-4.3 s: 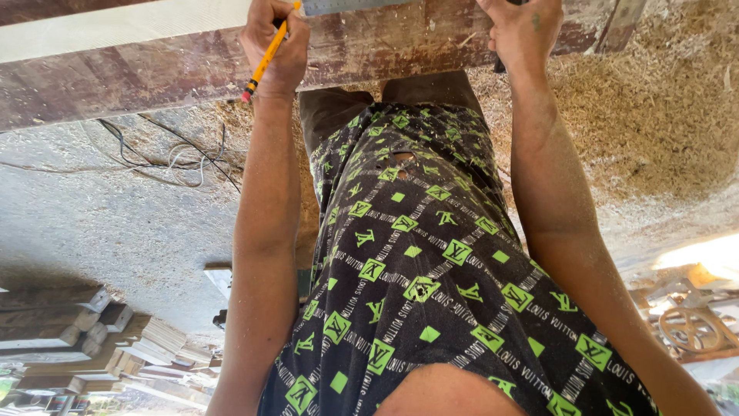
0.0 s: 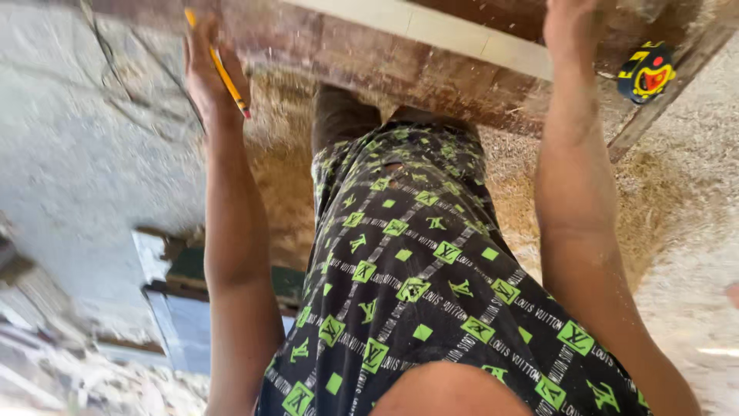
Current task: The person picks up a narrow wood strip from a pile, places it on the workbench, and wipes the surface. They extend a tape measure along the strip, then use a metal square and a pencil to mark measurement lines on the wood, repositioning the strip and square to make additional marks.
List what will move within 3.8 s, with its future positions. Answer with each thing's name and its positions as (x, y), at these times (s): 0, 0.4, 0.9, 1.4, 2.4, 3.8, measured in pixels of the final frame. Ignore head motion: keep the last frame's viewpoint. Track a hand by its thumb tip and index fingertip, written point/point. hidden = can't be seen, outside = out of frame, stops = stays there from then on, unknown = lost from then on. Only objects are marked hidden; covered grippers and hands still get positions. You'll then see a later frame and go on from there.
yellow pencil: (221, 67) outside outside outside outside outside
metal try square: hidden (621, 34) outside outside outside outside
left hand: (227, 34)/(219, 10) outside outside outside outside outside
right hand: outside (620, 53)/(656, 48) (356, 5)/(369, 11) (259, 1)/(272, 10) (275, 20)/(285, 29) (259, 17)/(273, 31)

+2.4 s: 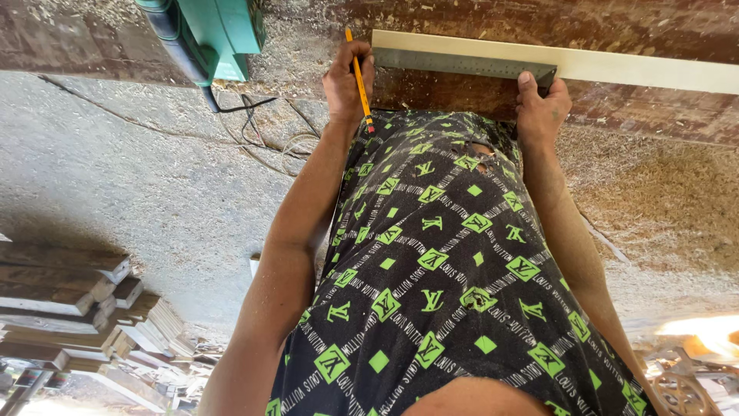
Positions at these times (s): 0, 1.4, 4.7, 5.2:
yellow pencil: (360, 81) (393, 62) (416, 106) (361, 183)
metal try square: (464, 65) (468, 68) (432, 114) (515, 65)
left hand: (370, 50)/(370, 48) (429, 56)/(421, 56) (431, 70)/(431, 65) (367, 154)/(365, 137)

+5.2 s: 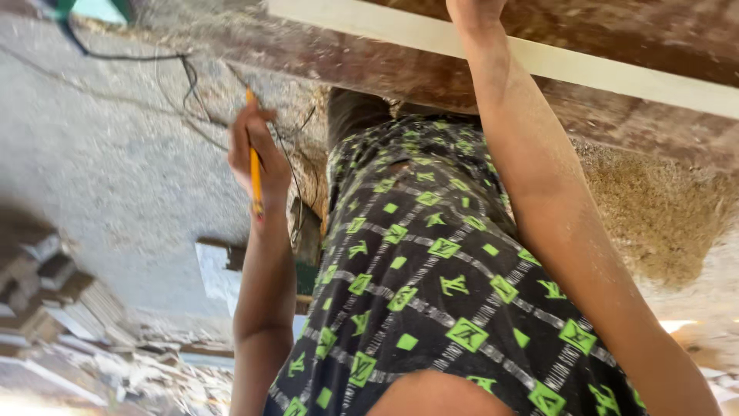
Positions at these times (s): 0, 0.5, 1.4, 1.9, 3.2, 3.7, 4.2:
yellow pencil: (254, 156) (444, 211) (463, 88) (446, 60) (301, 29) stops
metal try square: (422, 31) outside outside hidden hidden hidden hidden
yellow and black tape measure: hidden hidden (528, 106) (523, 113) (606, 124) (602, 122) (600, 120)
left hand: (261, 122)/(261, 102) (462, 180)/(463, 151) (475, 101)/(471, 88) (444, 101)/(434, 95) (335, 38)/(334, 40) (330, 33)/(330, 36) (329, 34)/(330, 38)

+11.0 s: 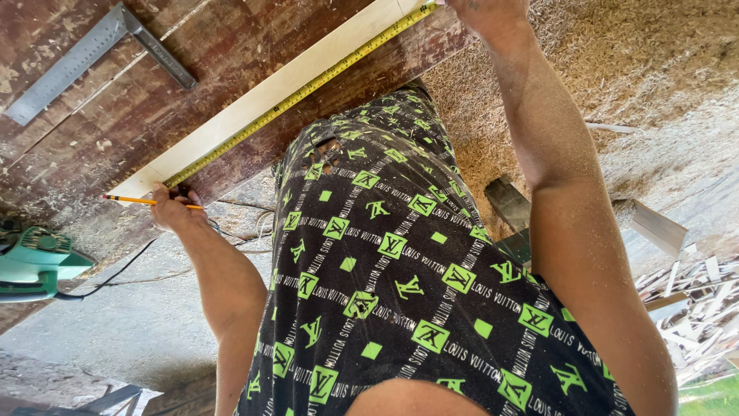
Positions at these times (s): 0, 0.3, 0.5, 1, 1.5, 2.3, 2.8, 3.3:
yellow pencil: (152, 202) (152, 200) (180, 213) (266, 202) (300, 336) (314, 395) (325, 370) (330, 334)
yellow and black tape measure: (445, 3) outside (456, 1) (289, 137) (224, 254) (227, 373) (277, 378) (289, 357)
left hand: (154, 185)/(161, 190) (160, 181)/(164, 185) (195, 197)/(194, 200) (282, 205)/(285, 200) (298, 340)/(297, 334) (309, 402)/(305, 395) (327, 374)/(327, 369) (335, 336)/(337, 332)

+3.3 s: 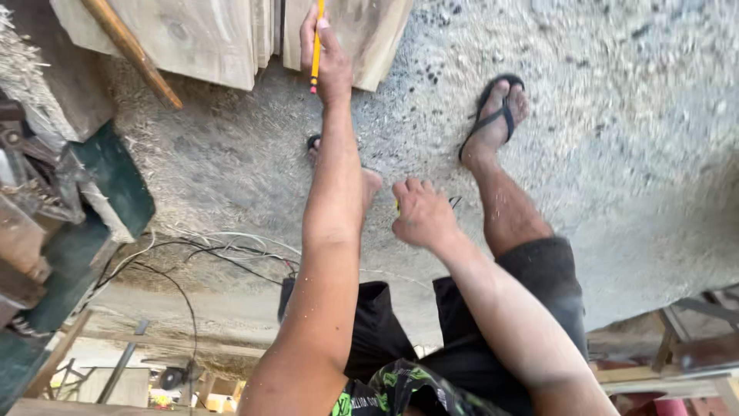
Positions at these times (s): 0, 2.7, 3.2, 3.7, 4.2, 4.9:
yellow pencil: (316, 49) outside (341, 56) (317, 194) (298, 304) outside
yellow and black tape measure: (400, 207) (443, 185) (418, 244) (390, 311) (357, 388) outside
left hand: (318, 9)/outside outside unknown
right hand: (403, 218)/(401, 196) (448, 201)/(445, 177) (441, 207)/(436, 176) (435, 205)/(431, 174) (345, 403)/(333, 370) outside

